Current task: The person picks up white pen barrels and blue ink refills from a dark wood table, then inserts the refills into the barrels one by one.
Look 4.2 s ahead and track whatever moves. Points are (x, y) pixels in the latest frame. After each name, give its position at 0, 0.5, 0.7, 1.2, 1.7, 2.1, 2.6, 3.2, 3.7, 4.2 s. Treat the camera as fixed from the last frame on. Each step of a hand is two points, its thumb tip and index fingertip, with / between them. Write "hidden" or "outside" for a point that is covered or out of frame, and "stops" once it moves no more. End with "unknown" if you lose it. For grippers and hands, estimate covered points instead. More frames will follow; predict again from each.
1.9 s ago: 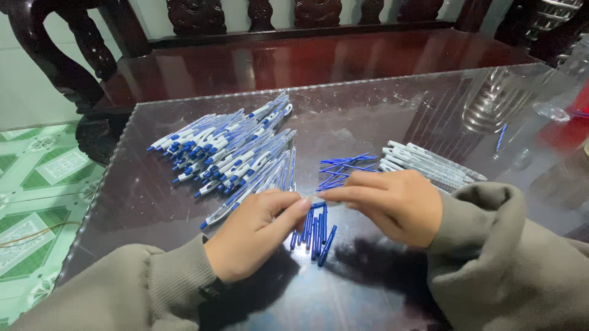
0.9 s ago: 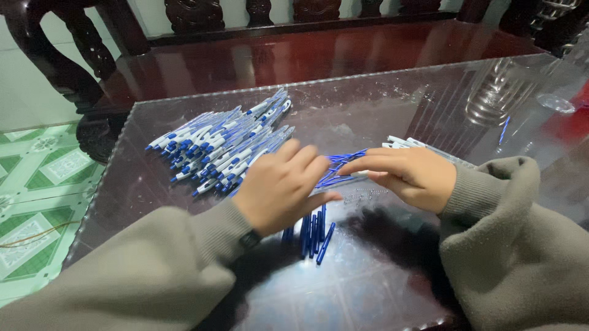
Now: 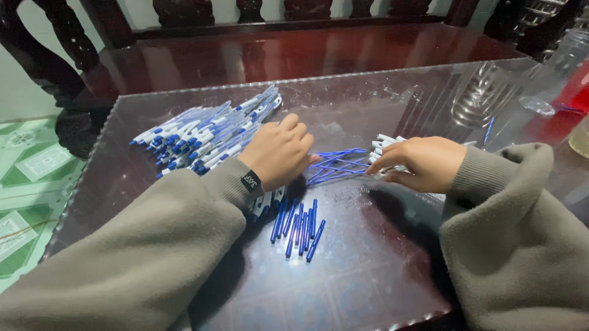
white and clear pen barrel: (398, 168) (393, 138) (389, 142) (416, 155) (416, 155) (416, 155) hidden hidden hidden hidden
white and clear pen barrel: hidden hidden hidden (253, 223) (308, 215) (308, 203) (370, 161) (359, 168) (402, 155) (398, 170)
dark blue pen plunger: hidden hidden hidden hidden hidden (295, 201) (290, 212) hidden hidden hidden
left hand: (313, 158)/(300, 148) (270, 214)/(241, 201) (274, 217)/(248, 207) (226, 200)/(234, 217) (293, 230)/(296, 209) (300, 210)/(276, 228) (289, 223)/(268, 225) (327, 194)/(308, 175) (291, 144)/(288, 151) (293, 157)/(286, 150)
right hand: (383, 174)/(375, 172) (386, 140)/(386, 139) (381, 147)/(381, 140) (363, 140)/(357, 111) (318, 220)/(301, 205) (313, 212)/(302, 196) (361, 162)/(338, 157) (354, 173)/(333, 169) (390, 161)/(377, 161) (393, 180)/(387, 172)

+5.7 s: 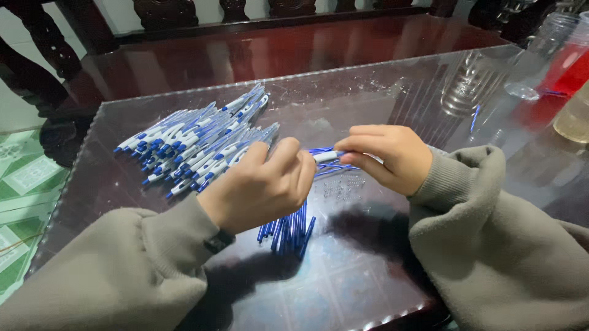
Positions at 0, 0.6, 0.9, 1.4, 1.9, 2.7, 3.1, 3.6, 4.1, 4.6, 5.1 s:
white and clear pen barrel: (329, 156) (342, 164) (361, 148) (360, 147) (386, 163) (389, 131) hidden hidden hidden hidden hidden
white and clear pen barrel: hidden hidden hidden hidden hidden hidden (298, 127) (339, 147) (335, 154) hidden hidden
dark blue pen plunger: hidden (312, 165) (278, 194) hidden hidden hidden hidden hidden hidden hidden hidden
left hand: (289, 167)/(285, 172) (295, 161)/(284, 179) (272, 206)/(257, 207) (328, 152)/(327, 145) (296, 148)/(292, 153) (270, 178)/(263, 174) (285, 151)/(276, 146) (300, 145)/(297, 158) (315, 152)/(306, 155) (308, 162)/(301, 190) (272, 170)/(262, 199)
right hand: (339, 156)/(337, 154) (343, 160)/(318, 156) (356, 144)/(335, 145) (358, 145)/(339, 147) (376, 171)/(364, 166) (397, 145)/(393, 134) (391, 122)/(384, 101) (349, 148)/(343, 143) (340, 157)/(333, 151) (338, 168)/(316, 163) (359, 150)/(324, 146)

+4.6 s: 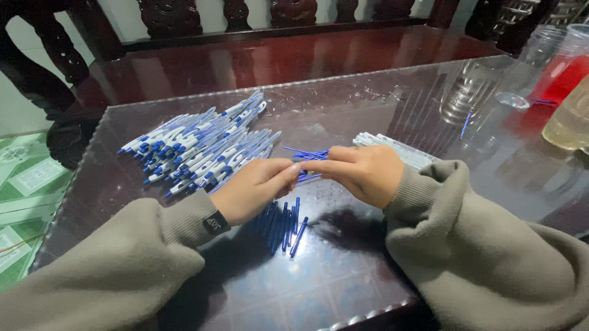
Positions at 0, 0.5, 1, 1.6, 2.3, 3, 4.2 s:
white and clear pen barrel: hidden hidden hidden (370, 151) (378, 165) (368, 142) hidden
left hand: (297, 164)/(290, 191) (263, 171)/(253, 199) (283, 191)/(265, 183) (289, 155)/(278, 157) (255, 175)/(246, 165) (256, 165)/(246, 157) (241, 187)/(240, 203)
right hand: (325, 170)/(304, 165) (347, 154)/(314, 150) (339, 161)/(311, 157) (366, 158)/(349, 150) (375, 175)/(361, 171) (371, 147)/(369, 145) (277, 197)/(259, 182)

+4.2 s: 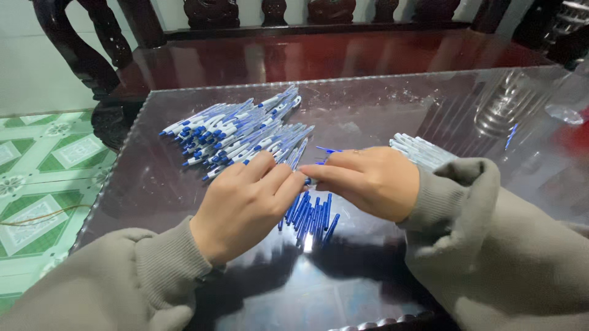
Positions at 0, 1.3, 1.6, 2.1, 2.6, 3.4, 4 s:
white and clear pen barrel: (313, 181) (356, 166) (369, 158) (405, 160) (407, 165) (408, 137) hidden
left hand: (288, 173)/(285, 189) (333, 178)/(333, 161) (346, 157)/(338, 162) (320, 158)/(309, 161) (300, 157)/(281, 154) (294, 177)/(282, 171) (330, 159)/(328, 162)
right hand: (319, 187)/(305, 171) (344, 167)/(329, 168) (355, 163)/(345, 172) (401, 165)/(390, 163) (405, 176)/(396, 164) (399, 143)/(397, 132) (333, 170)/(329, 137)

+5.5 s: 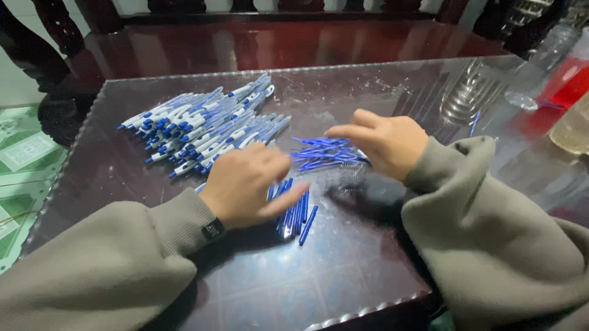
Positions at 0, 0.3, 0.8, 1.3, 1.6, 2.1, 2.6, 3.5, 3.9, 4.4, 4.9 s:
white and clear pen barrel: (363, 155) (371, 154) (382, 152) (382, 131) (386, 131) hidden hidden hidden hidden hidden hidden
white and clear pen barrel: hidden hidden hidden hidden (282, 135) (300, 142) (321, 150) (324, 156) (368, 153) (356, 147) (360, 144)
dark blue pen plunger: hidden hidden hidden hidden hidden hidden hidden hidden (291, 137) (293, 170) (294, 203)
left hand: (303, 187)/(278, 181) (301, 159)/(291, 162) (290, 146)/(275, 141) (263, 169)/(255, 166) (270, 154)/(261, 151) (304, 164)/(300, 168) (280, 147)/(276, 159) (314, 148)/(301, 180) (276, 132)/(266, 165) (319, 182)/(288, 172) (315, 149)/(307, 152)
right hand: (357, 137)/(327, 134) (349, 151)/(319, 149) (374, 158)/(360, 156) (387, 137)/(363, 117) (386, 142)/(365, 117) (330, 158)/(306, 140) (336, 143)/(333, 148) (327, 157)/(316, 151) (366, 131)/(339, 125) (346, 146)/(322, 141) (356, 153)/(337, 145)

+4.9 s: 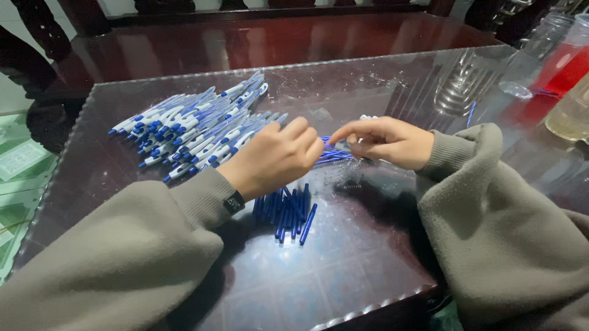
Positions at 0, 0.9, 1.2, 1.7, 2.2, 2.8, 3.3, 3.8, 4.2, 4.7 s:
white and clear pen barrel: (357, 140) (385, 150) (381, 158) (388, 149) (379, 124) hidden hidden hidden hidden hidden
white and clear pen barrel: hidden hidden hidden hidden hidden (288, 225) (306, 196) (301, 194) (301, 193) (364, 151)
dark blue pen plunger: hidden hidden hidden hidden hidden (256, 213) hidden hidden hidden (265, 159)
left hand: (312, 146)/(304, 149) (279, 141)/(281, 140) (269, 138)/(266, 131) (232, 180)/(227, 170) (228, 164)/(231, 160) (333, 279)/(345, 257) (293, 195)/(286, 191) (267, 206)/(279, 172) (291, 206)/(266, 210) (251, 168)/(228, 186)
right hand: (353, 149)/(334, 142) (385, 154)/(365, 152) (386, 156)/(374, 154) (385, 158)/(371, 153) (382, 133)/(375, 124) (328, 159)/(307, 145) (310, 198)/(299, 214) (309, 197)/(303, 194) (309, 199)/(297, 191) (356, 135)/(328, 135)

